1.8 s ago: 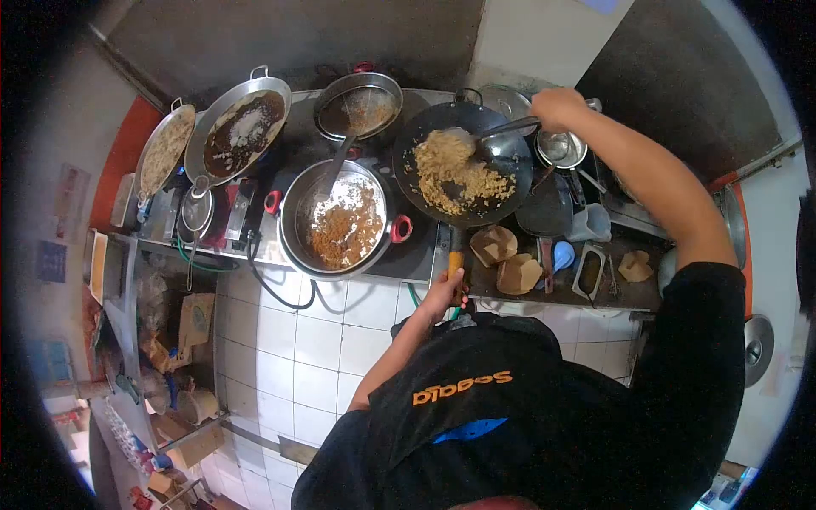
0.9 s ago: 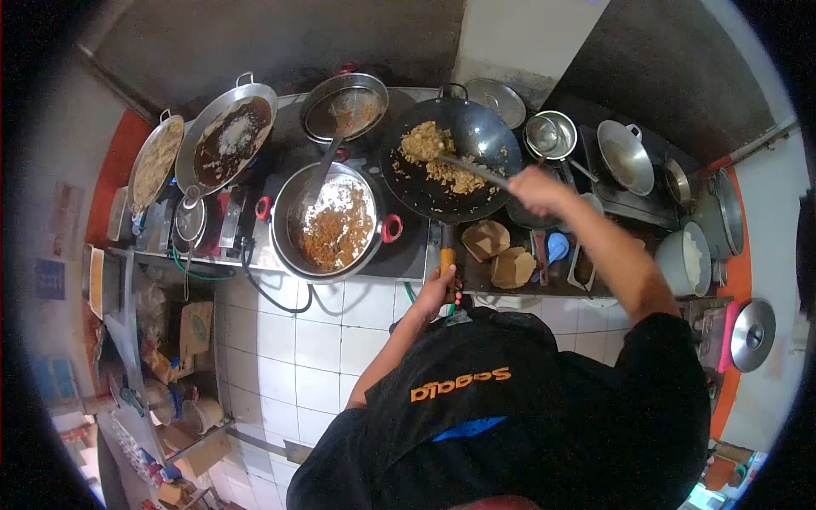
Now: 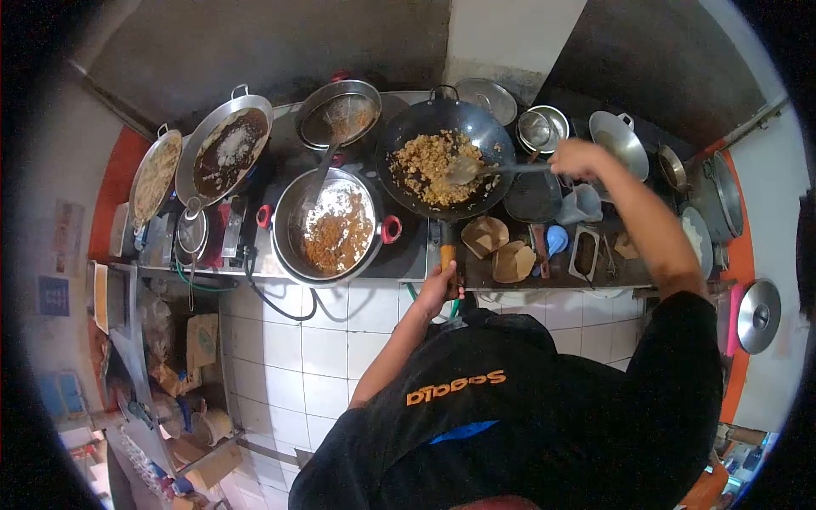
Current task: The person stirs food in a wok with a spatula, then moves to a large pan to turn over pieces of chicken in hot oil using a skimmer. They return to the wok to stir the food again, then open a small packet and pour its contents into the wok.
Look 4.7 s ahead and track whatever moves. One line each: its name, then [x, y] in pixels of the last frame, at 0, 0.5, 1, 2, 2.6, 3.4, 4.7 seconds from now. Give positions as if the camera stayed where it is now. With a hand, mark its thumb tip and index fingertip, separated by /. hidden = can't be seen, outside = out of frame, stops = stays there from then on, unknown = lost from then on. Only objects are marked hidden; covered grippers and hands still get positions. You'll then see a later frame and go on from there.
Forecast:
long metal spatula: [513, 168] [496, 137] [494, 174] [492, 200] [462, 216] [487, 213] [520, 93]
left hand: [453, 262]/[454, 268] [453, 262]/[455, 267] [453, 260]/[457, 266] [448, 259]/[457, 267] [428, 271]/[441, 279] [402, 289]/[413, 291] [416, 283]/[425, 281]
right hand: [554, 172]/[555, 170] [535, 131]/[540, 123] [538, 171]/[550, 172] [498, 222]/[501, 225] [459, 226]/[457, 241] [493, 249]/[497, 222] [551, 82]/[545, 79]

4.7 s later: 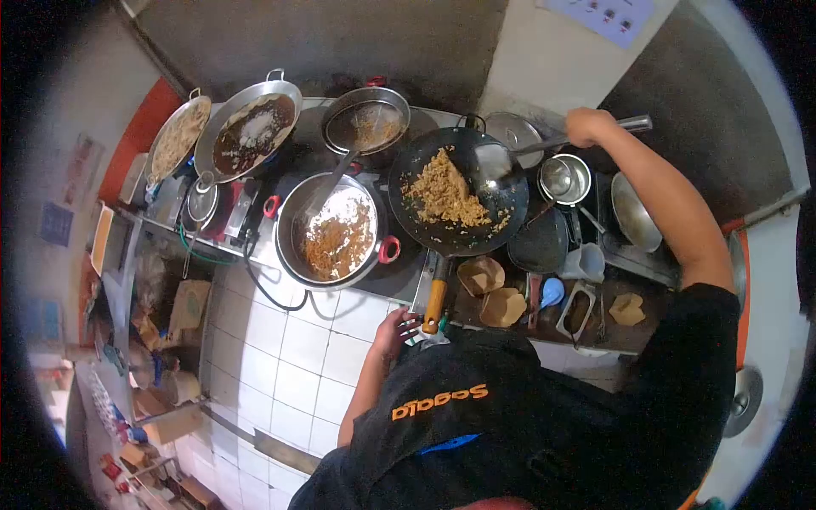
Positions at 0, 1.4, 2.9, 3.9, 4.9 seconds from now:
long metal spatula: [546, 144] [506, 209] [546, 188] [482, 201] [508, 239]
left hand: [401, 309]/[410, 309] [390, 311]/[401, 311] [362, 323]/[371, 321] [366, 319]/[375, 317] [424, 333]/[425, 332]
right hand: [580, 139]/[574, 134] [529, 216]/[539, 222] [571, 186]/[572, 183] [501, 209]/[512, 214] [526, 273]/[530, 259]

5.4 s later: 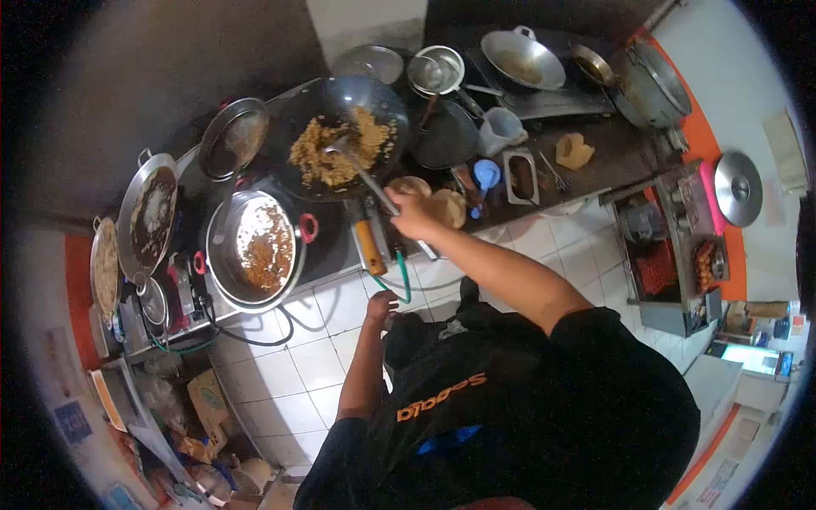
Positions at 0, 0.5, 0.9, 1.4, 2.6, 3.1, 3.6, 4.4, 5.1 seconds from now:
small clear packet of green herbs: hidden [528, 151] [528, 151] [531, 148] [556, 193] [536, 195] [506, 199] [528, 288] [524, 322]
left hand: [392, 292]/[393, 291] [456, 285]/[456, 284] [475, 247]/[472, 241] [487, 297]/[484, 293] [546, 215]/[544, 211] [551, 240]/[544, 238] [507, 224]/[502, 224] [387, 273]/[384, 278] [376, 273]/[377, 276]
right hand: [396, 216]/[386, 189] [488, 228]/[486, 229] [490, 231]/[483, 228] [535, 154]/[531, 150] [559, 208]/[554, 207] [540, 234]/[540, 240] [503, 221]/[503, 223] [527, 304]/[528, 307] [527, 333]/[527, 335]

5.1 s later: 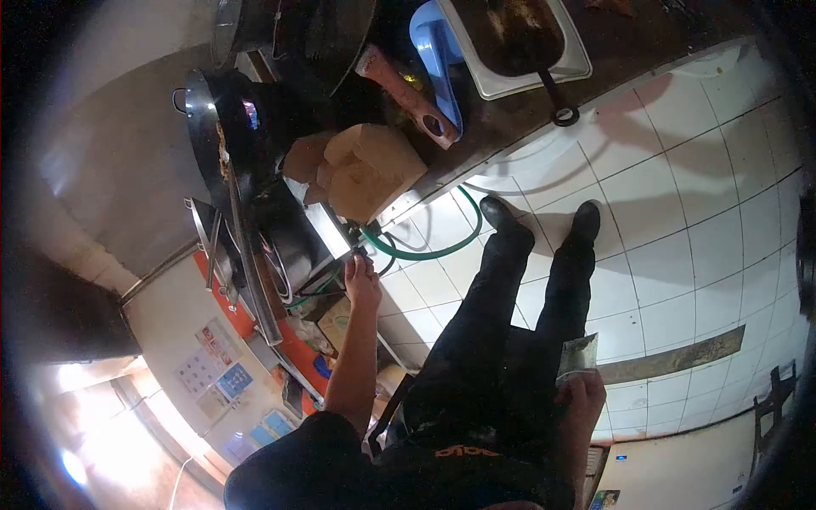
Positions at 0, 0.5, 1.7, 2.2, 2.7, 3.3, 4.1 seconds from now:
small clear packet of green herbs: [578, 358] [573, 361] [133, 358] [138, 201] [141, 199] [137, 202] [360, 104]
left hand: [358, 255]/[360, 260] [362, 260]/[365, 260] [150, 353]/[129, 335] [126, 242]/[116, 235] [147, 190]/[146, 186] [140, 195]/[140, 191] [284, 340]/[289, 336]
right hand: [575, 378]/[574, 382] [569, 382]/[567, 385] [140, 320]/[150, 312] [140, 182]/[139, 168] [150, 182]/[144, 176] [140, 189]/[135, 180] [428, 106]/[432, 94]

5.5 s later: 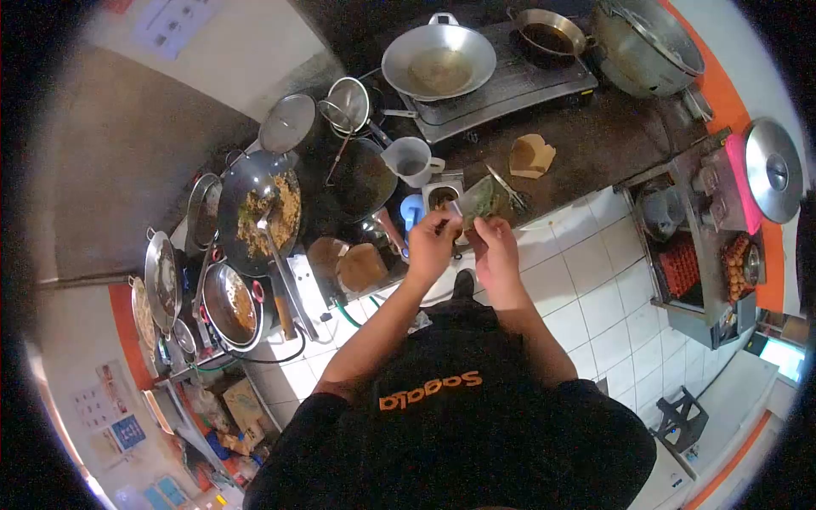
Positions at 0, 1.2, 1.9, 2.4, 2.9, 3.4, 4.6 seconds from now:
small clear packet of green herbs: [476, 201] [405, 268] [386, 271] [367, 301] [280, 254] [250, 214] [236, 194]
left hand: [458, 223]/[457, 220] [398, 293]/[390, 287] [372, 291]/[351, 277] [369, 317]/[350, 288] [278, 284]/[235, 257] [224, 387]/[212, 389] [226, 207]/[221, 204]
right hand: [484, 223]/[488, 223] [412, 274]/[415, 278] [394, 263]/[396, 260] [374, 285]/[371, 281] [299, 233]/[293, 231] [237, 208]/[236, 205] [242, 191]/[238, 181]

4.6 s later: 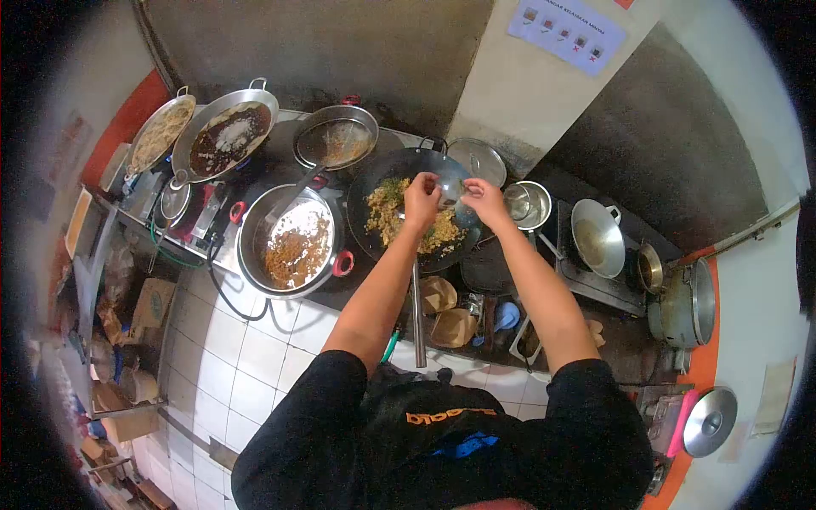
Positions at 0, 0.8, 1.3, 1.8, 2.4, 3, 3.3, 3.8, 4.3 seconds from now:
long metal spatula: [417, 291] [417, 291] [417, 291] [417, 291] [417, 291] [417, 291] [418, 290] [498, 268] [407, 257]
small clear packet of green herbs: [450, 187] [450, 194] [454, 184] [497, 218] [498, 344] [481, 305] [481, 305] [481, 305] hidden
left hand: [439, 187]/[436, 179] [436, 191]/[433, 186] [441, 194]/[438, 188] [470, 204]/[463, 175] [319, 350]/[309, 344] [350, 402]/[335, 395] [354, 370]/[344, 361] [385, 325]/[390, 324] [382, 325]/[388, 326]
right hand: [464, 195]/[466, 183] [467, 189]/[468, 183] [461, 197]/[476, 179] [513, 221]/[513, 219] [506, 351]/[508, 353] [481, 334]/[485, 333] [404, 324]/[419, 312] [543, 288]/[541, 288] [424, 292]/[427, 290]

